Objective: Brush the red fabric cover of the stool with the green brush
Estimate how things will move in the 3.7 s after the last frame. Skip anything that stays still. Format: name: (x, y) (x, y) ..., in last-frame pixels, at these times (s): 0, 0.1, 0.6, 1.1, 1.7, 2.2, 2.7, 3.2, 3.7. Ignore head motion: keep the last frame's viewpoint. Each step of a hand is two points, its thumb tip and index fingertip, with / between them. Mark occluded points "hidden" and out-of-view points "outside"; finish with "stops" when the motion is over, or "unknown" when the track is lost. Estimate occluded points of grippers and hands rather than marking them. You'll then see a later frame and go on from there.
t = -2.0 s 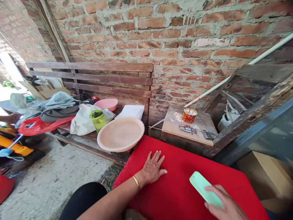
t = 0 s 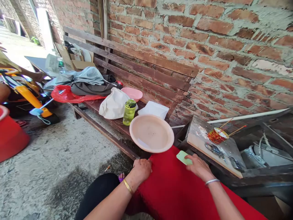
light green brush: (185, 158) (176, 148) (179, 153) (200, 180) (160, 159) (224, 206) (159, 166) (153, 173) (151, 176)
left hand: (151, 171)/(149, 166) (150, 172)/(149, 166) (148, 171)/(146, 168) (149, 169)/(146, 167) (148, 169)/(146, 167) (149, 169)/(147, 166) (146, 168)/(145, 167) (142, 167)/(143, 167) unknown
right hand: (190, 166)/(185, 159) (178, 155)/(175, 149) (181, 161)/(178, 154) (207, 193)/(199, 180) (165, 171)/(162, 159) (233, 219)/(222, 204) (168, 180)/(161, 168) (161, 188)/(156, 175) (158, 191)/(152, 178)

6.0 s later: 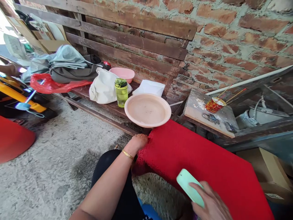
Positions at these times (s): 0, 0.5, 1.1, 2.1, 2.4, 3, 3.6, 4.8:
light green brush: (191, 187) (187, 169) (186, 177) outside (219, 215) (212, 206) (212, 201) (214, 203)
right hand: (193, 196)/(183, 181) (194, 182)/(185, 169) (198, 194)/(187, 177) outside outside/(217, 212) outside/(209, 201) outside/(208, 197) outside/(210, 198)

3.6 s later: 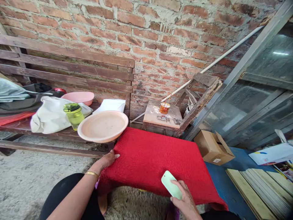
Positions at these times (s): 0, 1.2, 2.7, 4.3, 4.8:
light green brush: (172, 185) (171, 184) (185, 179) (180, 164) (123, 153)
right hand: (175, 199)/(169, 183) (173, 199)/(169, 182) (192, 189)/(185, 179) (183, 171)/(176, 163) (130, 159)/(125, 153)

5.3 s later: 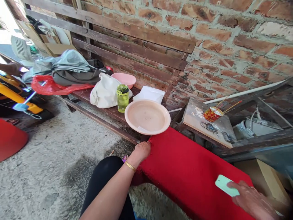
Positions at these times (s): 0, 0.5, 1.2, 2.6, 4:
light green brush: hidden hidden (237, 169) (194, 153) (153, 155)

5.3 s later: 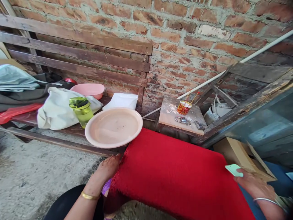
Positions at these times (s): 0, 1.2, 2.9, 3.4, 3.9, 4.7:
light green brush: (234, 170) (208, 156) hidden (189, 184) (151, 179) (166, 190)
left hand: (119, 160)/(120, 159) (123, 157)/(122, 155) (131, 158)/(127, 153) (131, 158)/(127, 154) (127, 158)/(125, 156) (127, 159)/(126, 157)
right hand: (234, 172)/(231, 168) (197, 156)/(198, 154) unknown

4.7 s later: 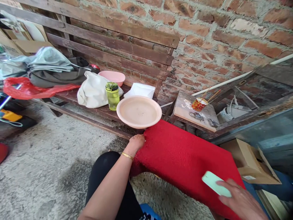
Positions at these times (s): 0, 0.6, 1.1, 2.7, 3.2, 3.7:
light green brush: (177, 169) (187, 178) (219, 204) (173, 152) (187, 153) hidden

